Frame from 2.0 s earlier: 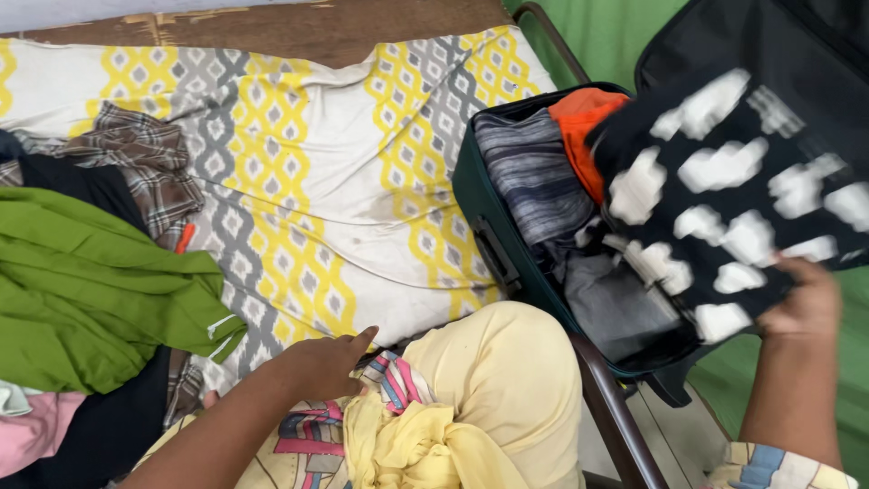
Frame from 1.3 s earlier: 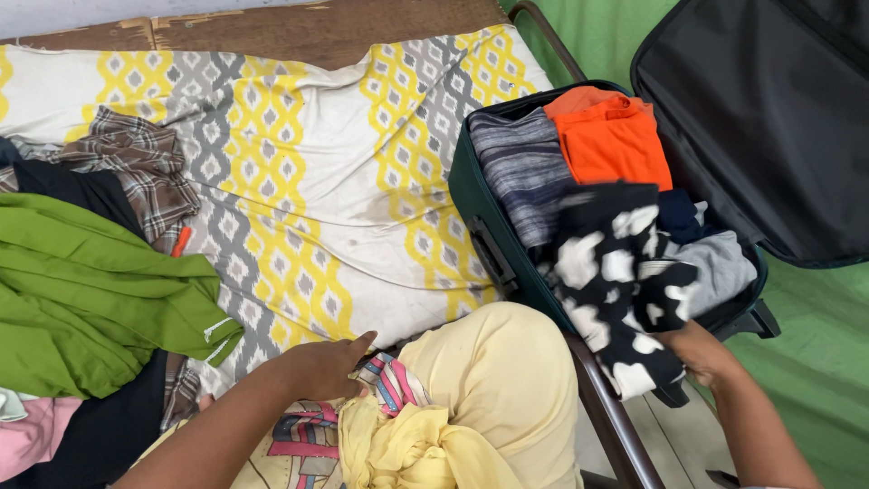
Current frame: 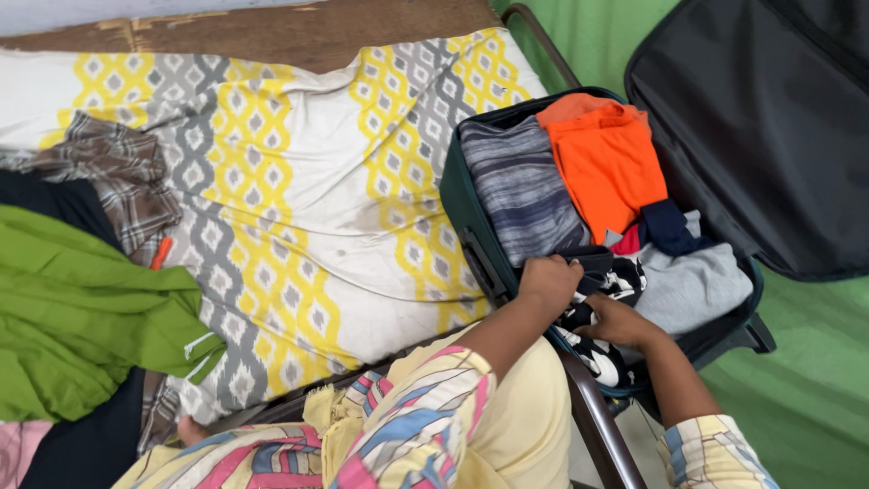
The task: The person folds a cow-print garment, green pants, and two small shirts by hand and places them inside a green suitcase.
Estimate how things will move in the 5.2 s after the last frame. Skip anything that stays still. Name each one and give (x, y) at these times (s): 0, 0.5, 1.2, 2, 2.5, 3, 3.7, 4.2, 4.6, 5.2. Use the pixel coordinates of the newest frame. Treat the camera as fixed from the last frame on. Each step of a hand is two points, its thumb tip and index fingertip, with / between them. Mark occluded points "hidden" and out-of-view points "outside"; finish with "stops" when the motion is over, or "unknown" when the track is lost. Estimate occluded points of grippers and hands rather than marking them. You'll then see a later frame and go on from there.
black and white cow-print garment: (604, 299) (578, 293) (567, 309) stops
green pants: (79, 312) (79, 312) (79, 312) (92, 274) (196, 274) (154, 300) (204, 314) (211, 309) (176, 305) (238, 296)
left hand: (565, 287)/(574, 271) (530, 310)/(545, 279) (69, 341)/outside (266, 255)/(262, 250) (270, 203)/(284, 204) (317, 295)/(290, 239) (255, 314)/(240, 288) (243, 269)/(194, 237) (291, 260)/(223, 209) (226, 285)/(246, 275)
right hand: (578, 335)/(581, 310) (562, 325)/(571, 314) (359, 295)/(361, 282) (329, 298)/(331, 267) (330, 251)/(321, 230) (334, 287)/(317, 278) (352, 284)/(333, 272) (329, 297)/(296, 259) (311, 291)/(309, 283) (391, 220)/(378, 205)

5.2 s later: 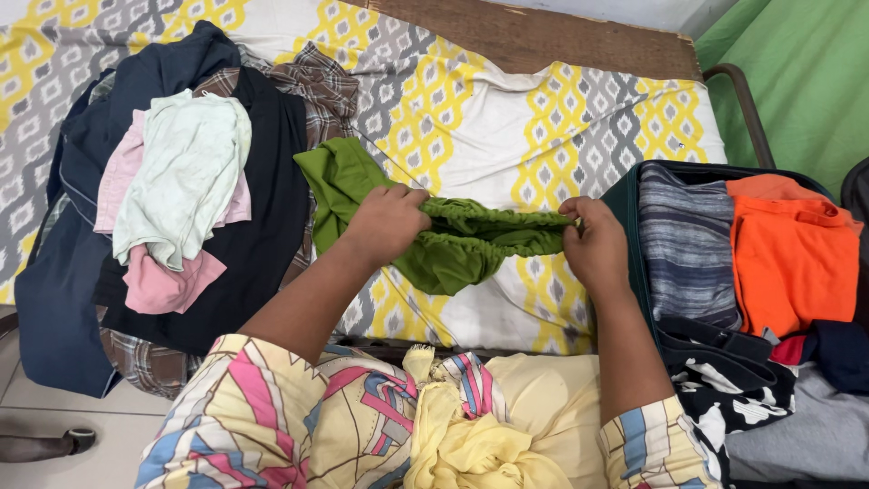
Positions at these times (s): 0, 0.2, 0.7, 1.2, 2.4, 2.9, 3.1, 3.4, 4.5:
green pants: (434, 238) (441, 240) (401, 222) (460, 245) (433, 247) (393, 241) (392, 241) (418, 245) (517, 254)
left hand: (410, 227)/(426, 226) (410, 225)/(422, 214) (457, 254)/(494, 243) (426, 249)/(443, 254) (429, 189)/(407, 182) (474, 264)/(479, 220) (487, 285)/(508, 231) (495, 286)/(529, 257) (505, 332)/(534, 271)
right hand: (571, 227)/(567, 208) (580, 226)/(575, 208) (498, 248)/(515, 211) (609, 232)/(616, 226) (534, 220)/(532, 227) (519, 233)/(498, 251) (524, 228)/(486, 237) (520, 234)/(509, 228) (694, 267)/(633, 220)

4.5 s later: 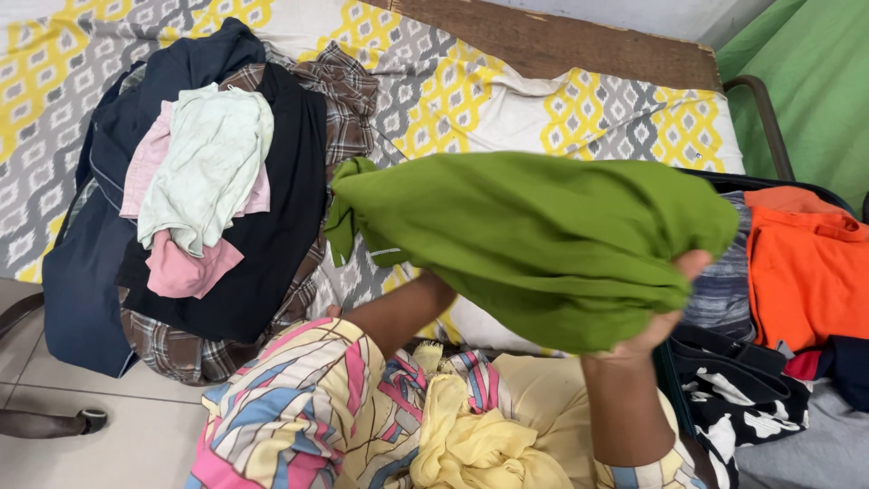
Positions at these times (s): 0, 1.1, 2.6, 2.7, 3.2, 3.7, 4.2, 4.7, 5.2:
green pants: (530, 244) (657, 268) (602, 239) (602, 238) (598, 239) (601, 212) (601, 263) (591, 263) (590, 272)
left hand: (514, 324)/(545, 265) (444, 337)/(449, 317) (432, 214)/(427, 209) (430, 214)/(427, 206) (430, 202)/(429, 199) (313, 153)/(315, 157) (366, 214)/(355, 199) (346, 206)/(349, 194) (386, 243)/(390, 231)
right hand: (706, 262)/(647, 214) outside (718, 202)/(701, 187) (714, 201)/(698, 187) (709, 201)/(692, 188) outside outside/(865, 255) outside/(851, 251) outside/(860, 271)

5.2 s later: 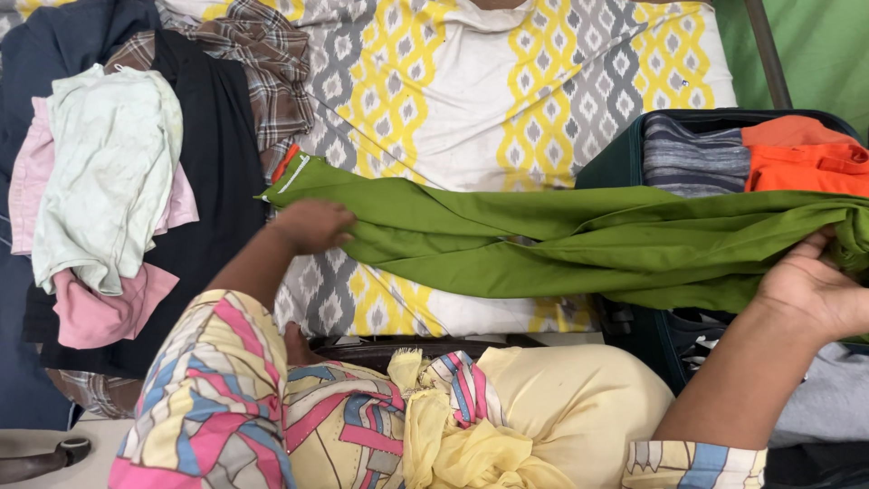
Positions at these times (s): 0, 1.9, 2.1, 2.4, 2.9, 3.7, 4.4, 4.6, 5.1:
green pants: (577, 242) (503, 229) (492, 242) (499, 245) (503, 240) (408, 234) (474, 245) (449, 258) (451, 244)
left hand: (342, 237)/(346, 221) (69, 162)/(60, 163) (93, 178)/(89, 177) (207, 194)/(195, 185) (181, 175)/(185, 175) (50, 179)/(46, 180) (450, 176)/(455, 143) (505, 208)/(493, 160) (445, 213)/(442, 181)

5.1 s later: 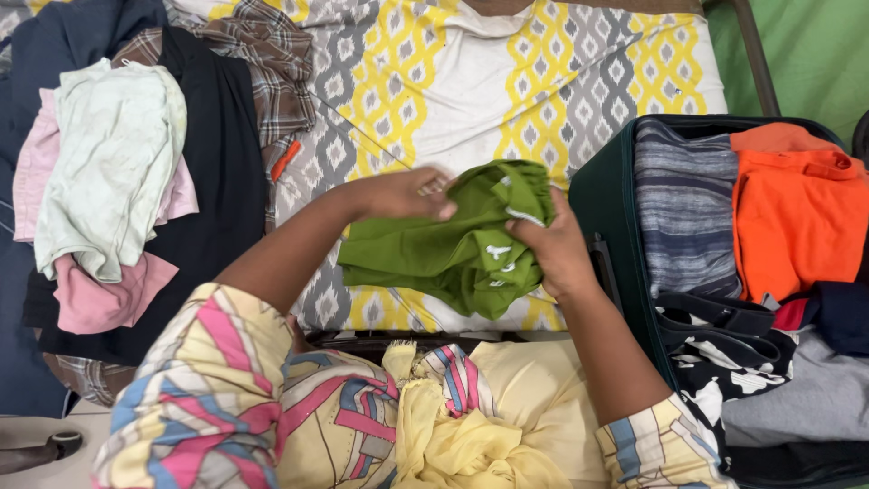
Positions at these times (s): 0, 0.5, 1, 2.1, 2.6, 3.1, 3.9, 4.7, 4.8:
green pants: (455, 244) (477, 217) (552, 191) (513, 233) (467, 229) (485, 225) (693, 269) (762, 370) (756, 370)
left hand: (450, 214)/(447, 185) (337, 176)/(330, 168) (302, 194)/(303, 191) (362, 236)/(345, 218) (417, 211)/(393, 201) (453, 217)/(438, 202) (522, 419)/(583, 369) (435, 462)/(463, 402) (434, 461)/(460, 398)
right hand: (511, 224)/(519, 186) (586, 196)/(585, 174) (619, 159)/(613, 140) (609, 217)/(642, 196) (498, 217)/(538, 182) (477, 242)/(506, 231) (712, 263)/(690, 225) (838, 354)/(820, 357) (837, 356)/(858, 363)

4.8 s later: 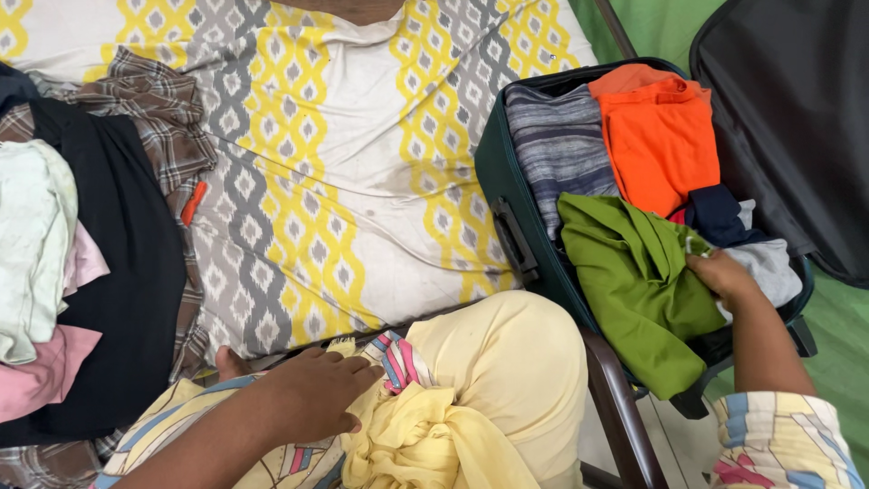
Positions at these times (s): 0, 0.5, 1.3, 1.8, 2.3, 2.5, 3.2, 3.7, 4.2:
green pants: (635, 285) (635, 278) (633, 276) (632, 279) (611, 279) (621, 282) (615, 289) stops
small pale mint garment: (30, 242) (30, 242) (30, 242) (30, 242) (30, 242) (30, 242) (30, 242) outside (70, 248)
left hand: (354, 432)/(374, 372) (347, 432)/(370, 368) (346, 431)/(373, 367) (343, 431)/(368, 367) (336, 416)/(358, 355) (356, 405)/(368, 352) (96, 269)/(24, 246) outside (147, 115)/(160, 111)
right hand: (687, 256)/(705, 257) (668, 266)/(670, 230) (576, 297)/(579, 269) (582, 288)/(568, 257) (577, 279)/(589, 237) (620, 275)/(637, 253) (383, 248)/(377, 246) (368, 255)/(362, 254) (287, 267)/(294, 205)

